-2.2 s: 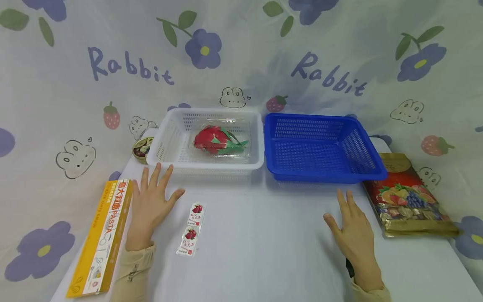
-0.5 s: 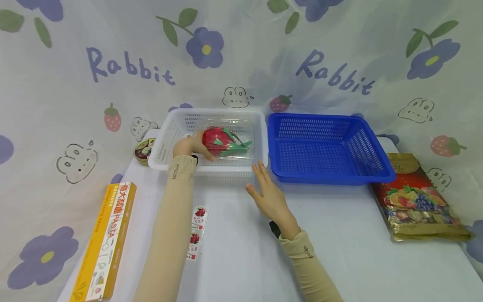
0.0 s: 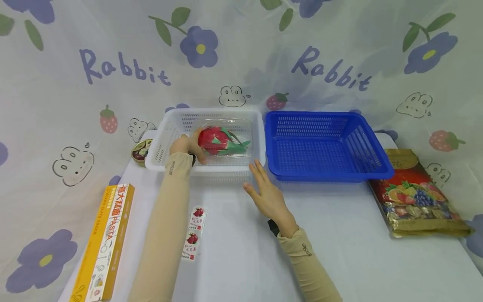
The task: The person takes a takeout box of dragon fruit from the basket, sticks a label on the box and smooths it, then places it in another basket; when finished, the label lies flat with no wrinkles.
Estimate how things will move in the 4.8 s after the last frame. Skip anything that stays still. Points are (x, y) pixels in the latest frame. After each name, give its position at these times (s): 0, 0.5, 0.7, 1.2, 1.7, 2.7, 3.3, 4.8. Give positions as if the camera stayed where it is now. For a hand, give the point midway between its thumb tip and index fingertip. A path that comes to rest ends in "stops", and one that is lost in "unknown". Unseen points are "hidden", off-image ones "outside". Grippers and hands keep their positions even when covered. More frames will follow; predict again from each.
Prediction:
clear takeout box of dragon fruit: (223, 140) (221, 136) (219, 133) (219, 132) (218, 132) (243, 135) (260, 168) (256, 214)
left hand: (197, 144) (190, 133) (190, 124) (195, 124) (194, 126) (216, 142) (234, 191) (226, 220)
right hand: (242, 174) (244, 173) (243, 173) (243, 174) (243, 173) (285, 144) (303, 155) (291, 214)

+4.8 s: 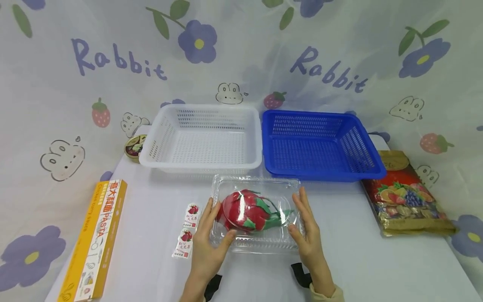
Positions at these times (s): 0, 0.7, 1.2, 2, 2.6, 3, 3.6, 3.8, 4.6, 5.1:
dragon fruit label sticker: (192, 216) (192, 216) (192, 216) (187, 220) (190, 211) (209, 205) (246, 216) (241, 219) (265, 203) (260, 201)
label backing strip with a second sticker: (186, 235) (186, 235) (186, 228) (190, 233) (187, 228) (200, 224) (235, 238) (233, 240) (226, 230) (200, 239)
left hand: (223, 219) (213, 214) (183, 215) (180, 228) (180, 222) (196, 217) (238, 228) (236, 229) (234, 243) (202, 234)
right hand: (288, 212) (283, 209) (284, 209) (284, 210) (285, 209) (274, 211) (237, 233) (233, 236) (271, 209) (261, 210)

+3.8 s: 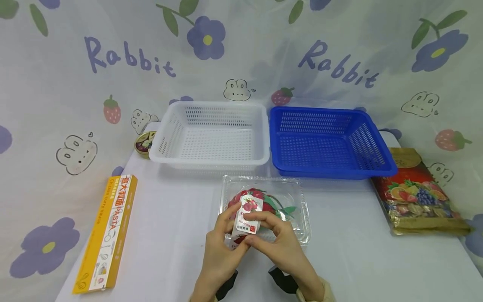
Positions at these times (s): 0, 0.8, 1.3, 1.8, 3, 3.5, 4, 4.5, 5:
dragon fruit label sticker: (248, 214) (272, 199) (268, 197) (266, 199) stops
label backing strip with a second sticker: (241, 235) (234, 225) (208, 233) (196, 236) (201, 231) stops
left hand: (244, 224) (242, 237) (211, 228) (197, 229) (240, 220) (266, 225) stops
right hand: (241, 231) (278, 205) (269, 206) (265, 208) (261, 209) (260, 210) (261, 207) (261, 204) (266, 204)

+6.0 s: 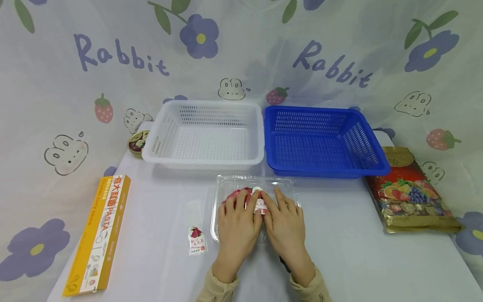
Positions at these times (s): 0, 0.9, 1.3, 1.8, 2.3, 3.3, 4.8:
clear takeout box of dragon fruit: (257, 209) (257, 209) (255, 209) (260, 212) (274, 198) (305, 160) (320, 121)
dragon fruit label sticker: (259, 200) (259, 200) (260, 203) (265, 203) (280, 188) (308, 148) (321, 106)
left hand: (254, 203) (235, 201) (229, 204) (239, 216) (251, 215) (282, 172) (281, 165)
right hand: (260, 202) (273, 205) (280, 211) (286, 218) (307, 211) (328, 187) (343, 127)

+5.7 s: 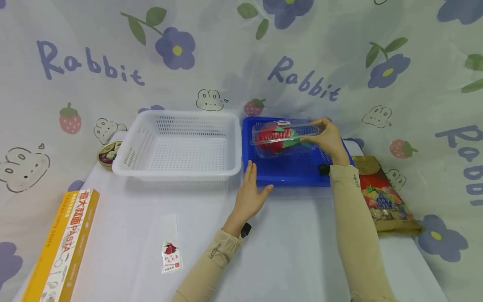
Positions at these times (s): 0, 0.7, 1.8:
clear takeout box of dragon fruit: (287, 138) (286, 144) (286, 148)
dragon fruit label sticker: (284, 123) hidden (285, 136)

